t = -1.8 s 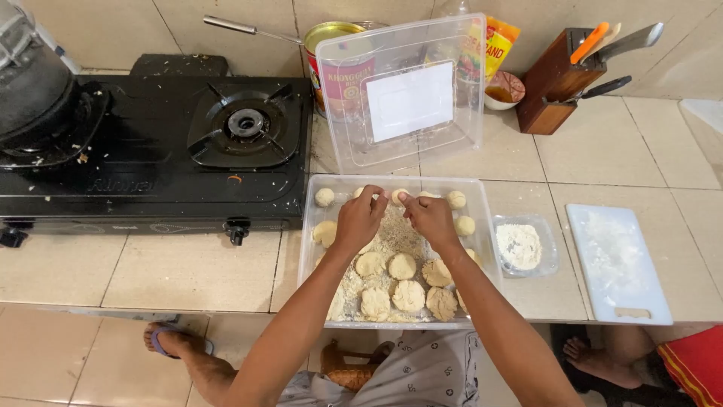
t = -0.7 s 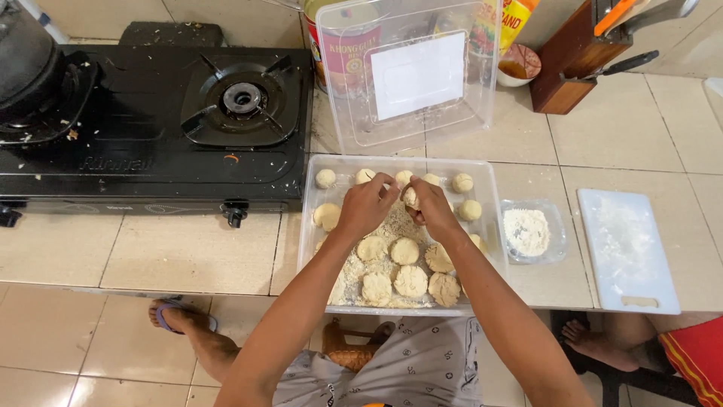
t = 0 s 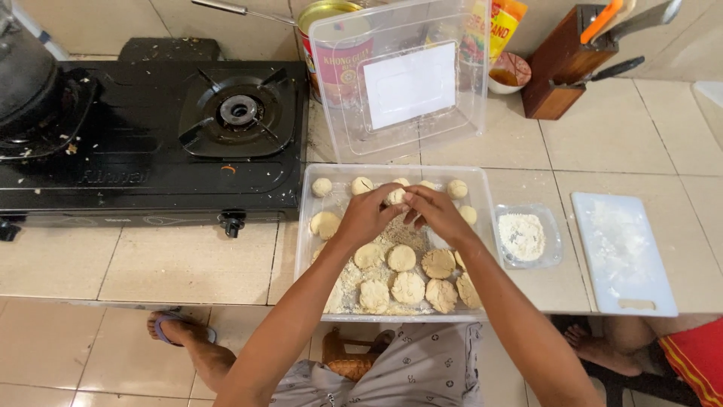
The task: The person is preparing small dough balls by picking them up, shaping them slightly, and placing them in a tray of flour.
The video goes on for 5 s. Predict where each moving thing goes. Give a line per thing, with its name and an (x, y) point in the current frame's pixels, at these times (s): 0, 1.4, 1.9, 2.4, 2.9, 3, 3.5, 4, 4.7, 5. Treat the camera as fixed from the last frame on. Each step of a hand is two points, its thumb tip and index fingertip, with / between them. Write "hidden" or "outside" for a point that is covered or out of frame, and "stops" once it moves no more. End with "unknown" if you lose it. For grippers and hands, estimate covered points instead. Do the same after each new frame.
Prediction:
pale dough ball: (396, 197) (408, 205) (407, 207) (403, 210) (405, 205) (406, 205) (402, 202) (402, 203) (406, 204) (408, 207)
right hand: (405, 194)/(397, 194) (404, 212)/(398, 206) (405, 209)/(398, 202) (409, 198)/(398, 201) (409, 204)/(399, 196) stops

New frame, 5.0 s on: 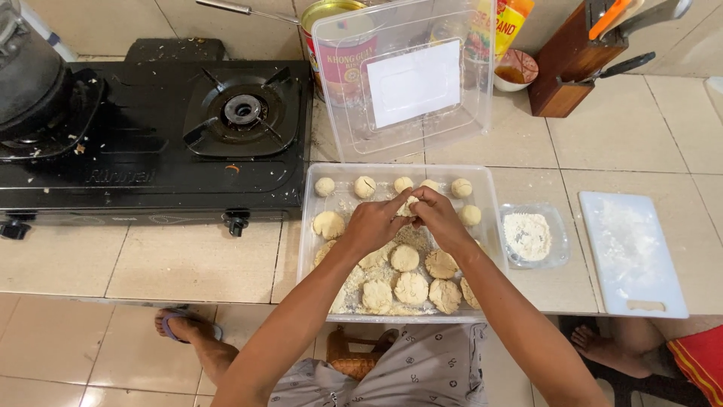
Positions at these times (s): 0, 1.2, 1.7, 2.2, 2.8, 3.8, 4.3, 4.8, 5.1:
left hand: (406, 223)/(412, 192) (408, 218)/(405, 190) (408, 216)/(406, 183) (411, 225)/(407, 180) (403, 207)/(400, 171) (396, 194)/(392, 168) stops
right hand: (410, 204)/(406, 200) (404, 195)/(399, 197) (395, 205)/(396, 199) (403, 198)/(397, 204) (414, 183)/(415, 212) (407, 210)/(400, 214) (402, 205)/(406, 218) (399, 215)/(406, 202) (406, 215)/(400, 208)

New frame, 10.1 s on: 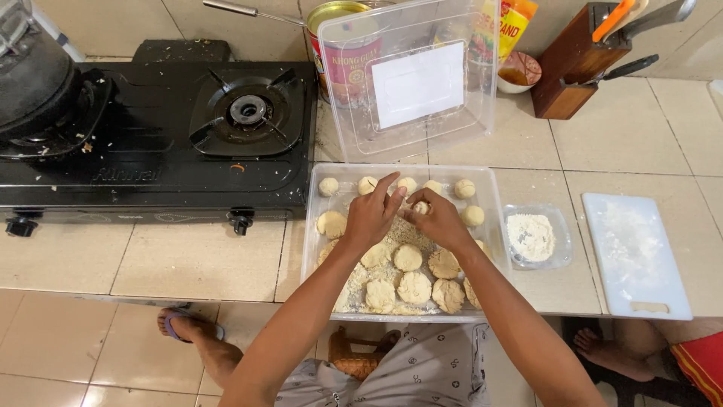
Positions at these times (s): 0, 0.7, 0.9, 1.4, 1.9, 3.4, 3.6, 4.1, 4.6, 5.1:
pale dough ball: (420, 208) (432, 199) (422, 206) (419, 211) (406, 219) stops
left hand: (403, 192)/(399, 177) (398, 197)/(396, 189) (417, 217)/(413, 195) (418, 227)/(419, 198) (409, 232)/(410, 209) (410, 231)/(411, 210) (403, 235)/(407, 208) (405, 231)/(409, 208) stops
right hand: (400, 215)/(407, 204) (414, 192)/(413, 198) (429, 190)/(413, 182) (429, 193)/(410, 190) (406, 221)/(395, 213) (408, 221)/(400, 216) (407, 225)/(398, 215) (409, 220)/(398, 211) (416, 211)/(396, 201) (408, 217)/(398, 209)

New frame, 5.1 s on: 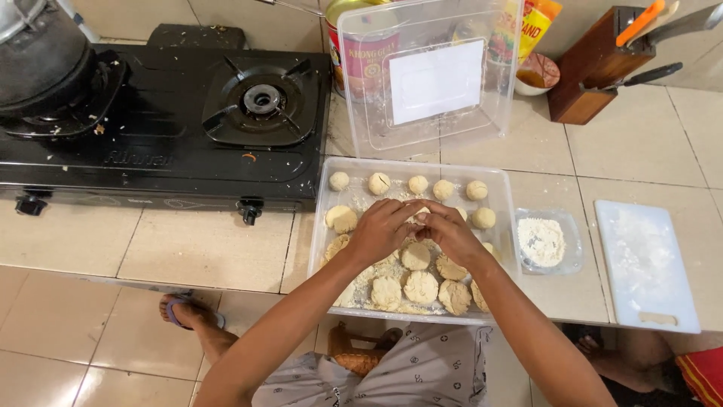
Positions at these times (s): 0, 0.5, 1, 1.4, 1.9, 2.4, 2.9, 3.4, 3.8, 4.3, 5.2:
left hand: (413, 223)/(422, 205) (413, 227)/(419, 207) (418, 225)/(420, 201) (415, 226)/(417, 203) (414, 228)/(419, 203) (409, 230)/(416, 205) (413, 230)/(419, 208) (412, 227)/(411, 200) (410, 229)/(414, 204) (416, 231)/(415, 208) (418, 236)/(410, 220)
right hand: (418, 215)/(408, 206) (417, 212)/(409, 209) (422, 213)/(409, 202) (418, 217)/(405, 204) (411, 216)/(403, 205) (412, 218)/(404, 213) (417, 214)/(407, 208) (419, 215)/(410, 204) (414, 214)/(407, 207) (414, 208)/(412, 222) (411, 222)/(409, 217)

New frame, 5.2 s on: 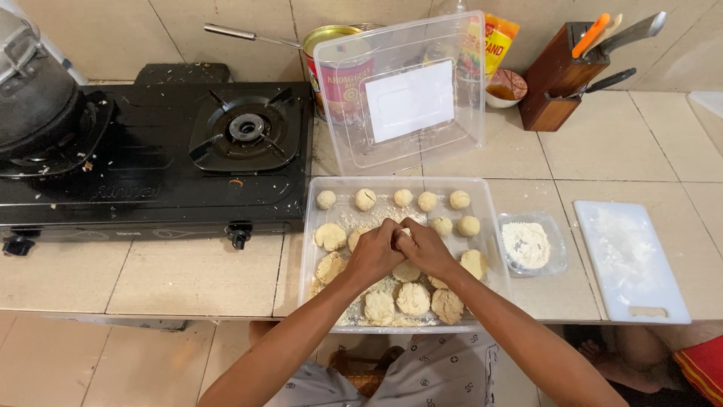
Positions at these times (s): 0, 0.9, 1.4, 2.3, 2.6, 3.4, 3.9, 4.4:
pale dough ball: (403, 234) (410, 227) (399, 234) (375, 209) (376, 217) stops
left hand: (406, 250)/(398, 235) (407, 249)/(408, 214) (410, 249)/(402, 223) (391, 210)/(388, 201) (393, 198)/(388, 208) (382, 200)/(380, 210) (381, 195)/(386, 206) (381, 194)/(378, 206)
right hand: (399, 237)/(397, 232) (398, 220)/(394, 231) (404, 218)/(399, 233) (406, 202)/(404, 202) (402, 213)/(401, 214) stops

